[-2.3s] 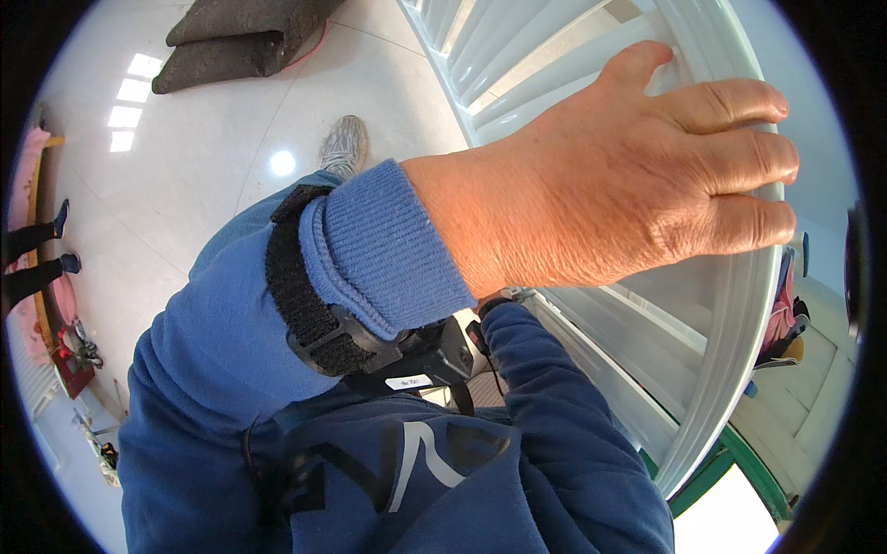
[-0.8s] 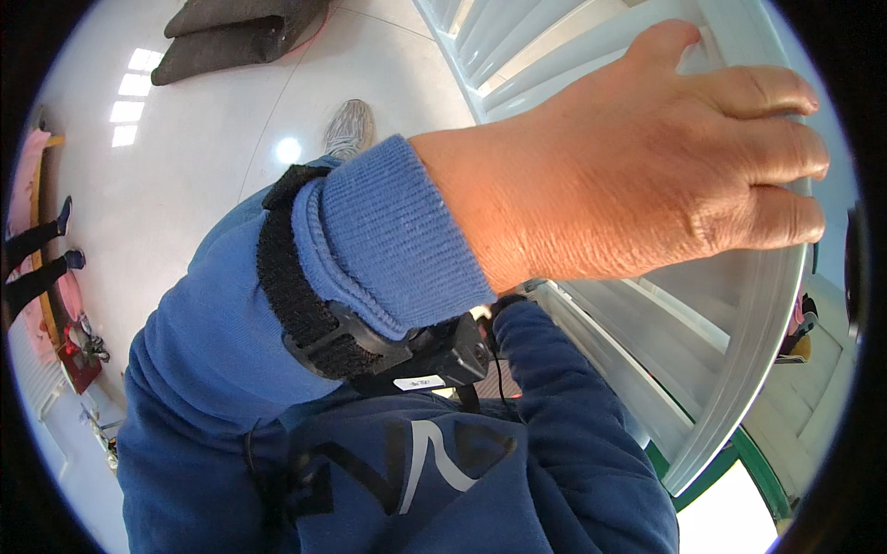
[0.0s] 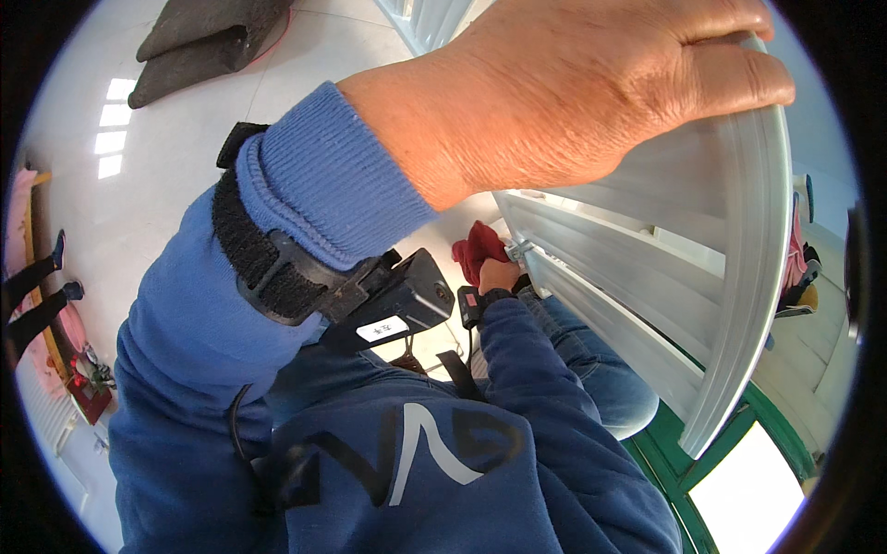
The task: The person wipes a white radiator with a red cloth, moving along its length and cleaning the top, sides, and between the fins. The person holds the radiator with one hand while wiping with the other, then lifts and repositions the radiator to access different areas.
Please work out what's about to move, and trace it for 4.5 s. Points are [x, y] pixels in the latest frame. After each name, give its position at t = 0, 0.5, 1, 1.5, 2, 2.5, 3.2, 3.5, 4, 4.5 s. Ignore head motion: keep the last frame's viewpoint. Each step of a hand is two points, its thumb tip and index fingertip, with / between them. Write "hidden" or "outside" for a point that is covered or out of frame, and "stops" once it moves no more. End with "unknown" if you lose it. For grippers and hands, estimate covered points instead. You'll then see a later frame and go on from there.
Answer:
white slatted radiator: hidden hidden hidden hidden [483, 17] outside [486, 8] [486, 3] [623, 190] [625, 190]
red cloth: [478, 249] [473, 245] [472, 248] [504, 262] hidden hidden hidden hidden [463, 245] [479, 270]
right hand: [480, 252]/[490, 240] [483, 250]/[480, 249] [483, 262]/[487, 267] [455, 247]/[457, 239] [450, 236]/[452, 225] [442, 195]/[445, 186] [442, 207]/[444, 201] [443, 225]/[445, 220] [444, 261]/[449, 258] [473, 280]/[475, 269]

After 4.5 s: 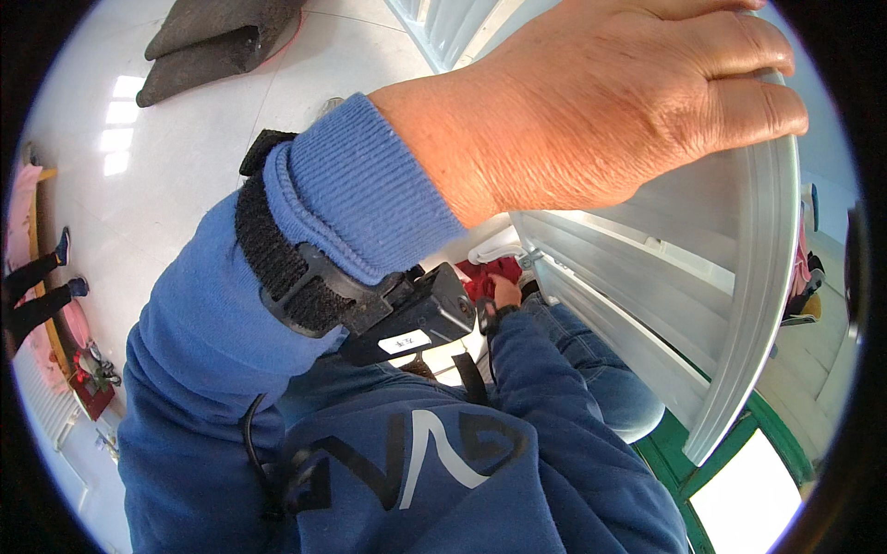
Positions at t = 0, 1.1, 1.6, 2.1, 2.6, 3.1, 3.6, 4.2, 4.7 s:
white slatted radiator: [644, 211] [645, 198] [651, 179] [648, 169] [670, 170] [672, 160] hidden hidden hidden
red cloth: [488, 276] [500, 248] [506, 256] [458, 239] [454, 258] [454, 246] [484, 227] [491, 240] [454, 228]
left hand: [678, 119]/[762, 123] [643, 79]/[740, 71] [651, 76]/[751, 67] [652, 69]/[759, 60] [635, 55]/[751, 36] unknown
right hand: [482, 285]/[484, 275] [454, 242]/[457, 238] [455, 246]/[463, 242] [451, 245]/[459, 237] [465, 259]/[465, 253] [446, 265]/[446, 251] [473, 252]/[476, 242] [456, 224]/[458, 225] [458, 228]/[460, 220]

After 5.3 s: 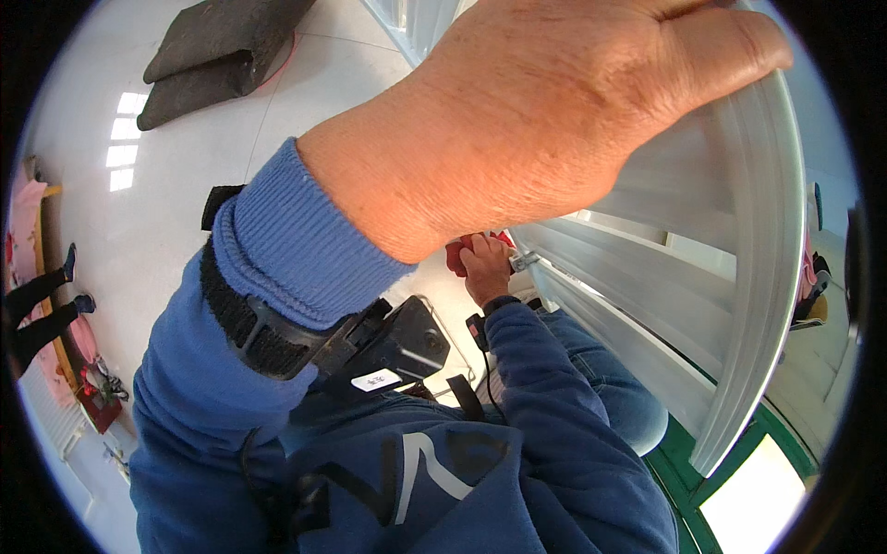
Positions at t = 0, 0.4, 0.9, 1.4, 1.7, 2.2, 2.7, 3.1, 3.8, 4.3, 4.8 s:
white slatted radiator: hidden hidden hidden hidden hidden hidden [624, 203] [643, 207] [511, 426] [308, 503] [415, 488]
red cloth: [460, 252] [449, 234] [477, 277] [507, 268] [506, 254] [458, 259] [484, 327] [629, 452] [636, 433] [600, 444] [638, 362]
right hand: [461, 261]/[465, 259] [451, 231]/[451, 225] [425, 269]/[418, 261] [471, 271]/[476, 268] [459, 237]/[459, 241] [458, 255]/[464, 255] [484, 333]/[487, 305] [642, 475]/[653, 429] [652, 449]/[665, 419] [609, 459]/[630, 403] [669, 364]/[672, 313]

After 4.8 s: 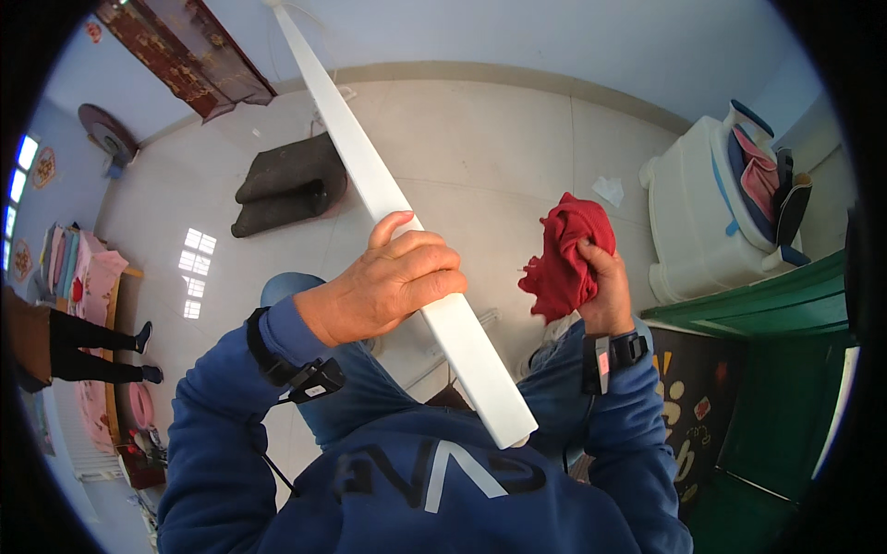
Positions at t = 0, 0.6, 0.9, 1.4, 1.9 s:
white slatted radiator: [381, 201] [392, 199] [398, 210] [414, 223] [427, 278]
red cloth: [567, 258] [564, 229] [563, 243] [579, 253] [592, 334]
left hand: [431, 290]/[458, 286] [436, 286]/[462, 282] [422, 291]/[445, 286] [421, 294]/[444, 285] [395, 299]/[421, 292]
right hand: [581, 241]/[572, 218] [581, 203]/[560, 195] [581, 215]/[561, 207] [595, 228]/[579, 223] [615, 313]/[590, 301]

